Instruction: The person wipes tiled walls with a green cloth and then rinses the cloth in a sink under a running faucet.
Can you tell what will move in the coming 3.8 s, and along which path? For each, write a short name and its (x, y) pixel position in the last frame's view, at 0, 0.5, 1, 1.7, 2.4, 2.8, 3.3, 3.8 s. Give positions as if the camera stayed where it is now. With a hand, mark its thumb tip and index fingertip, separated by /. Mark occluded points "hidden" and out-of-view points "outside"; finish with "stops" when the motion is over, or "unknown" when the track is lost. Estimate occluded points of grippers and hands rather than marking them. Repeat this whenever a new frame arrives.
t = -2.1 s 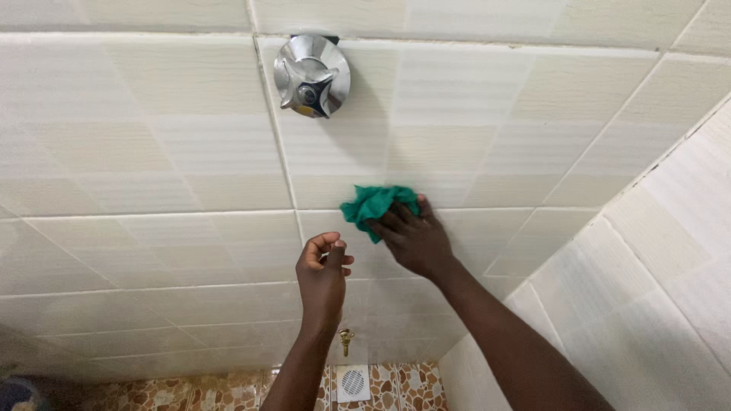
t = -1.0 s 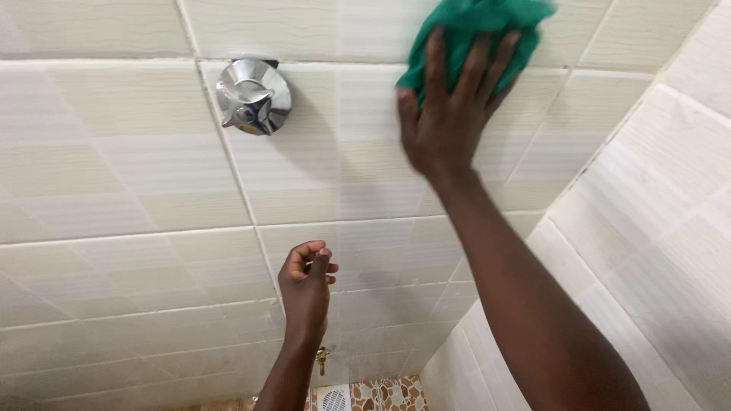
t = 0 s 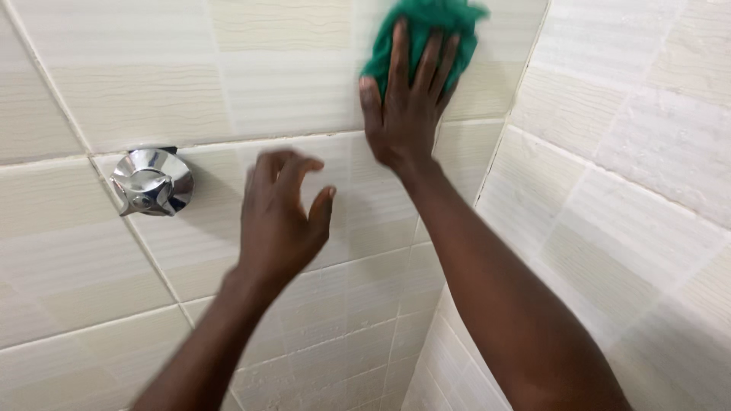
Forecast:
green cloth: (423, 41) (438, 54) (486, 8) (340, 13) (366, 126) (443, 128) (417, 136) (294, 214)
left hand: (329, 193)/(317, 165) (325, 166)/(326, 43) (318, 163)/(312, 35) (335, 180)/(315, 143) (342, 201)/(328, 184) (346, 193)/(334, 185) (319, 200)/(309, 193) (287, 239)/(269, 231)
right hand: (368, 84)/(403, 35) (393, 71)/(428, 36) outside (305, 48)/outside (340, 163)/(333, 132) (411, 139)/(436, 112) (386, 153)/(405, 119) (267, 256)/(254, 222)

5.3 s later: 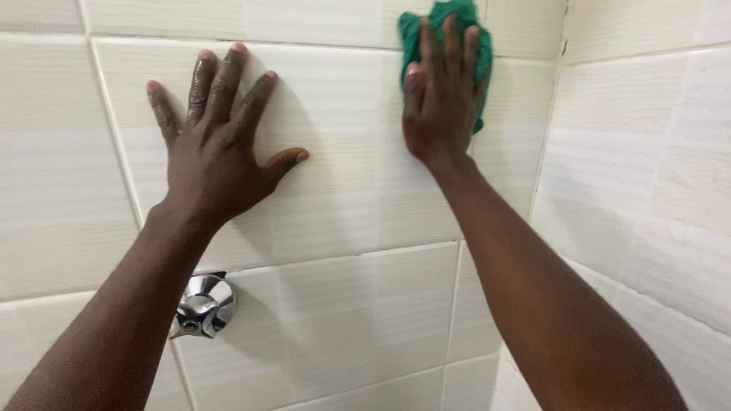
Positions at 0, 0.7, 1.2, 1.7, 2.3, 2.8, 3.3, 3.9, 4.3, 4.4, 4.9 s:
green cloth: (445, 51) outside outside outside outside outside (451, 21) outside outside outside outside
left hand: (298, 156)/(266, 76) (295, 131)/(218, 19) (345, 120)/(283, 3) (360, 113)/outside (400, 127)/(350, 14) (389, 120)/(369, 22) (433, 125)/(400, 44) (528, 119)/(487, 55) (530, 118)/(491, 62) (535, 118)/(497, 63) (524, 125)/(493, 75)
right hand: (413, 69)/(428, 24) outside outside (420, 20)/outside (426, 19)/outside (417, 31)/outside (447, 49)/outside outside outside outside outside

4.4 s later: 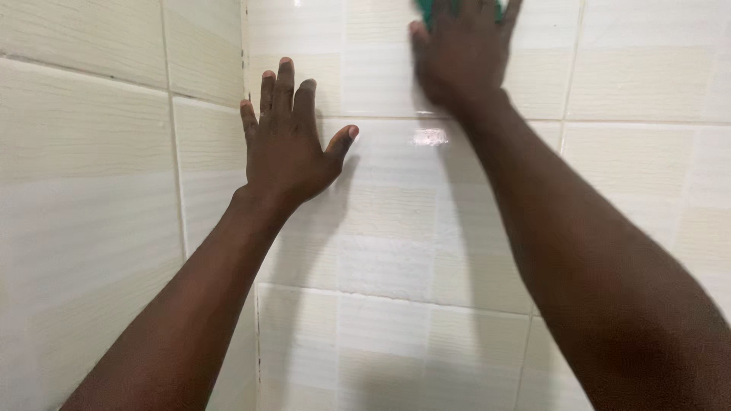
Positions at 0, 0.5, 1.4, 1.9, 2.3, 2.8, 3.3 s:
green cloth: (451, 8) (457, 12) (363, 130) (385, 119) (291, 124) (358, 195) (353, 174)
left hand: (351, 132)/(305, 83) (341, 139)/(301, 94) (396, 167)/(355, 129) (440, 139)/(401, 101) (342, 133)/(301, 105) (396, 233)/(374, 185) (403, 202)/(369, 161)
right hand: (416, 26)/outside (434, 41)/outside (348, 201)/(360, 127) (458, 221)/(457, 188) (449, 220)/(453, 194) (414, 205)/(414, 183) (471, 180)/(467, 177)

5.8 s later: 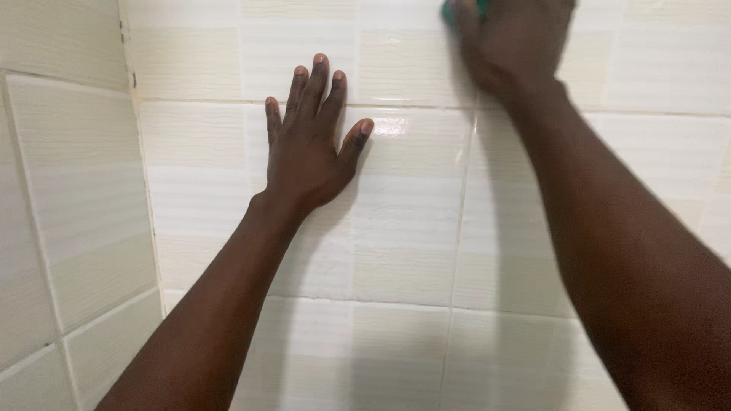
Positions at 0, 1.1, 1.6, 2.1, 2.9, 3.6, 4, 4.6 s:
green cloth: (466, 9) (666, 49) outside outside (601, 25) (564, 83) (561, 119) (558, 165)
left hand: (368, 123)/(336, 73) (450, 117)/(409, 75) (447, 136)/(408, 74) (476, 140)/(436, 80) (510, 149)/(470, 104) (482, 185)/(446, 115) (389, 236)/(360, 154) (444, 229)/(412, 153)
right hand: (452, 7)/outside (607, 67)/(650, 16) outside outside (555, 51)/outside (514, 116)/(564, 59) (473, 53)/(481, 55) (517, 203)/(531, 164)

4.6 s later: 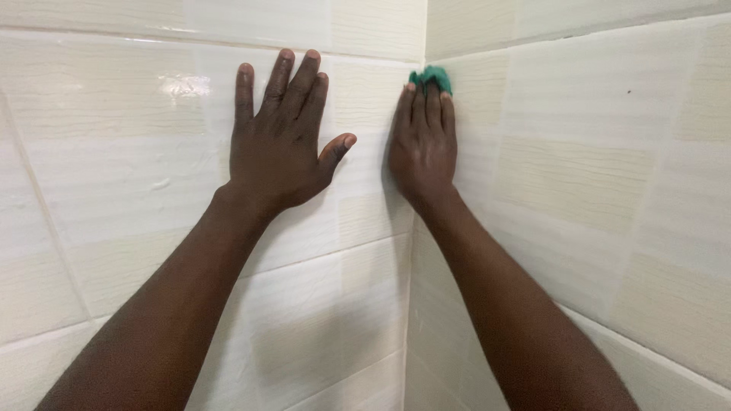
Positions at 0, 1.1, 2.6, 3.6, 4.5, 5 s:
green cloth: (431, 82) (306, 155) (245, 158) (233, 219) (114, 229) (281, 133)
left hand: (351, 135)/(316, 72) (241, 147)/(197, 104) (166, 152)/(112, 97) (96, 180)/(34, 127) (10, 228)/(28, 208) (177, 218)/(163, 196)
right hand: (405, 117)/(412, 83) (288, 201)/(281, 153) (248, 206)/(217, 166) (234, 264)/(204, 228) (124, 283)/(82, 257) (252, 172)/(251, 131)

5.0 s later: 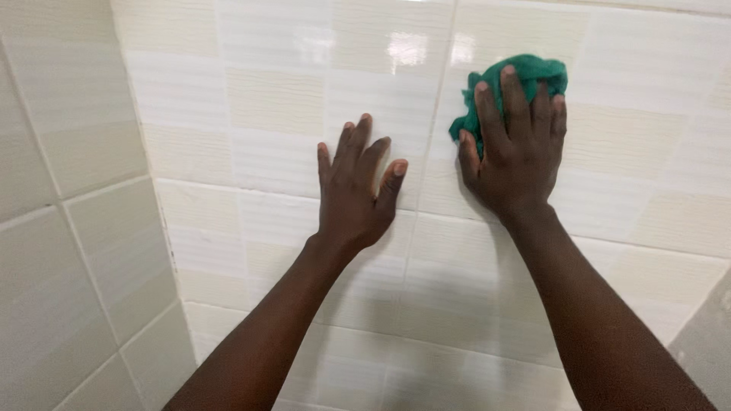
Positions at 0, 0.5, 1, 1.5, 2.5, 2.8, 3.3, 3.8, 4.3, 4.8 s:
green cloth: (511, 96) (560, 194) (392, 197) (284, 174) (241, 133) (218, 209) (259, 316) (282, 201) (256, 281) (325, 252)
left hand: (399, 162)/(384, 143) (471, 198)/(454, 180) (329, 229)/(315, 209) (239, 257)/(237, 242) (212, 281)/(215, 272) (174, 310)/(188, 297) (188, 324)/(193, 309) (213, 301)/(229, 293) (216, 314)/(232, 299) (268, 294)/(282, 285)
right hand: (463, 134)/(480, 90) (516, 224)/(537, 186) (360, 233)/(370, 192) (263, 220)/(260, 174) (230, 184)/(214, 136) (203, 257)/(199, 213) (257, 347)/(254, 340) (273, 247)/(254, 203) (262, 310)/(246, 289) (324, 286)/(303, 263)

